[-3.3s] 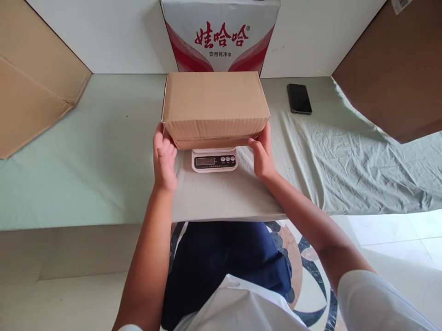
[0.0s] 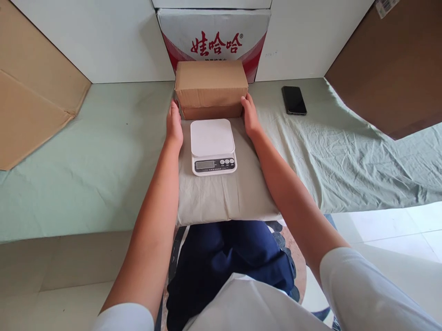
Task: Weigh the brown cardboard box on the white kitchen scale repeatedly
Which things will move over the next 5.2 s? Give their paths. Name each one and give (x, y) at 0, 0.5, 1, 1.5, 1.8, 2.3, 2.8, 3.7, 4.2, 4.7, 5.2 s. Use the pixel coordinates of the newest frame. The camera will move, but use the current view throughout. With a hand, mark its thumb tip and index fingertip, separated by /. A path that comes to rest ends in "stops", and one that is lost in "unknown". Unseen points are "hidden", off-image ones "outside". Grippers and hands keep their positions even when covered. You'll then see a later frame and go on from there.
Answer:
small brown cardboard box: (211, 90) (211, 90) (210, 90) (210, 82) (209, 86) (212, 112) stops
left hand: (172, 102)/(182, 95) (176, 101)/(186, 94) (174, 102)/(183, 95) (172, 99)/(174, 90) (164, 141)/(170, 107) (172, 160)/(172, 130) (174, 162)/(173, 132) (146, 160)/(150, 132) (140, 158)/(146, 130) stops

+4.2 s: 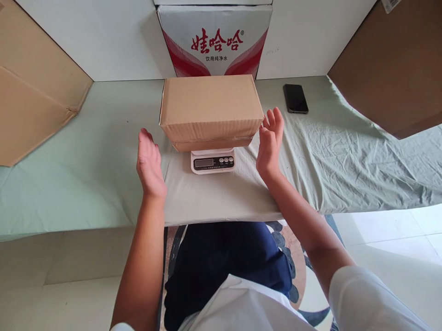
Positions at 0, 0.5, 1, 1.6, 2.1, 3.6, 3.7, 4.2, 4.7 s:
left hand: (137, 155)/(144, 128) (140, 155)/(142, 128) (138, 156)/(142, 129) (134, 155)/(143, 128) (143, 159)/(151, 129) (151, 98)/(160, 91) (141, 99)/(152, 90) (155, 95)/(171, 93) (166, 97)/(178, 95)
right hand: (264, 129)/(277, 104) (259, 131)/(266, 110) (254, 131)/(261, 109) (256, 130)/(255, 111) (256, 128)/(256, 110) (245, 93)/(249, 85) (251, 93)/(254, 86) (247, 96)/(251, 88) (243, 95)/(253, 84)

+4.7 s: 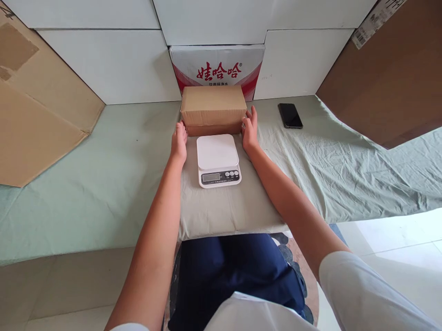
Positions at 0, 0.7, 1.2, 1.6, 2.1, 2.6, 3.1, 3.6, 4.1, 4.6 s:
small brown cardboard box: (213, 110) (213, 111) (213, 111) (214, 104) (218, 128) (219, 132) stops
left hand: (176, 119)/(185, 116) (178, 118)/(189, 115) (179, 120)/(189, 116) (171, 117)/(186, 112) (162, 166)/(183, 145) (163, 165)/(187, 148) (167, 165)/(188, 148) (139, 169)/(152, 143) (143, 166)/(159, 143) (142, 166)/(160, 143)
right hand: (244, 114)/(251, 105) (236, 116)/(235, 109) (234, 118)/(237, 108) (238, 114)/(242, 100) (248, 159)/(252, 136) (248, 155)/(250, 135) (248, 155)/(249, 134) (313, 132)/(297, 122) (283, 137)/(272, 131) (279, 139)/(269, 132)

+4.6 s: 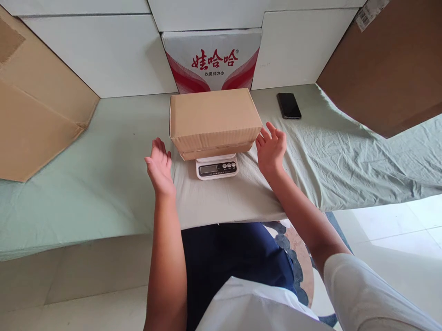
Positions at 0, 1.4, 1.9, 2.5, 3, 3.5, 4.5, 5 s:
small brown cardboard box: (215, 124) (215, 124) (215, 124) (214, 123) (216, 120) (207, 82) (210, 100) (211, 100)
left hand: (139, 158)/(156, 136) (142, 158)/(162, 135) (150, 156)/(168, 136) (166, 158)/(180, 140) (174, 159)/(184, 138) (168, 98)/(177, 90) (175, 109)/(186, 112) (174, 108)/(185, 108)
right hand: (276, 129)/(266, 123) (268, 128)/(257, 124) (265, 129)/(256, 122) (249, 139)/(246, 126) (249, 140)/(247, 124) (235, 96)/(234, 84) (235, 107)/(234, 102) (234, 106)/(235, 100)

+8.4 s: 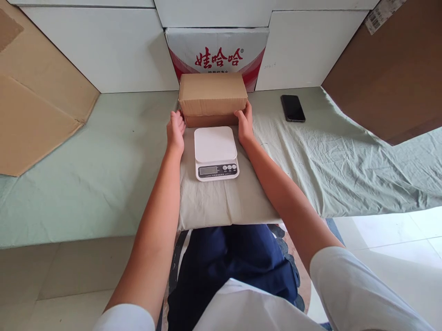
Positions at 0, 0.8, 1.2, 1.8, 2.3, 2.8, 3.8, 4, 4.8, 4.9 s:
small brown cardboard box: (213, 100) (217, 122) stops
left hand: (170, 107)/(183, 107) (164, 166)/(177, 148) (163, 165)/(176, 146) (165, 165)/(176, 146) (196, 232)/(204, 218) (200, 298)/(205, 294) (212, 290)/(207, 297) (210, 301)/(210, 291) (193, 265)/(199, 262) (165, 226)/(174, 211)
right hand: (236, 107)/(241, 98) (244, 152)/(247, 132) (244, 150)/(247, 130) (243, 150)/(250, 127) (248, 146)/(258, 122) (251, 146)/(259, 122) (255, 143)/(260, 123) (256, 143)/(261, 123) (256, 140)/(258, 124) (256, 140)/(256, 123)

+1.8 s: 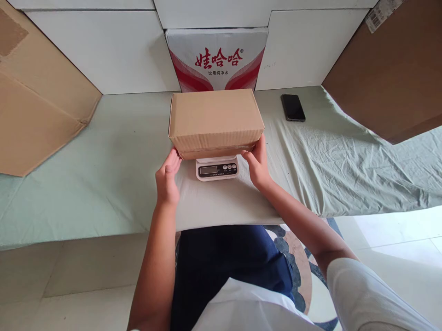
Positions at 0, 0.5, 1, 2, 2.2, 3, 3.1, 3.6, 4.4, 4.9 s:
small brown cardboard box: (215, 124) (215, 124) (215, 124) (215, 124) (215, 124) (215, 124) (215, 124) (215, 92) (212, 99) (212, 100)
left hand: (166, 165)/(176, 146) (196, 230)/(204, 217) (200, 295)/(206, 292) (213, 288)/(208, 294) (211, 299)/(211, 289) (194, 263)/(199, 260) (166, 224)/(175, 210) (163, 104)/(178, 94) (171, 104)/(182, 98) (161, 104)/(180, 103)
right hand: (242, 149)/(249, 127) (247, 146)/(257, 122) (251, 146)/(258, 122) (254, 143)/(259, 123) (255, 143)/(260, 123) (256, 140)/(258, 124) (255, 140)/(256, 123) (246, 107)/(244, 97) (232, 106)/(237, 98) (239, 108)/(242, 98)

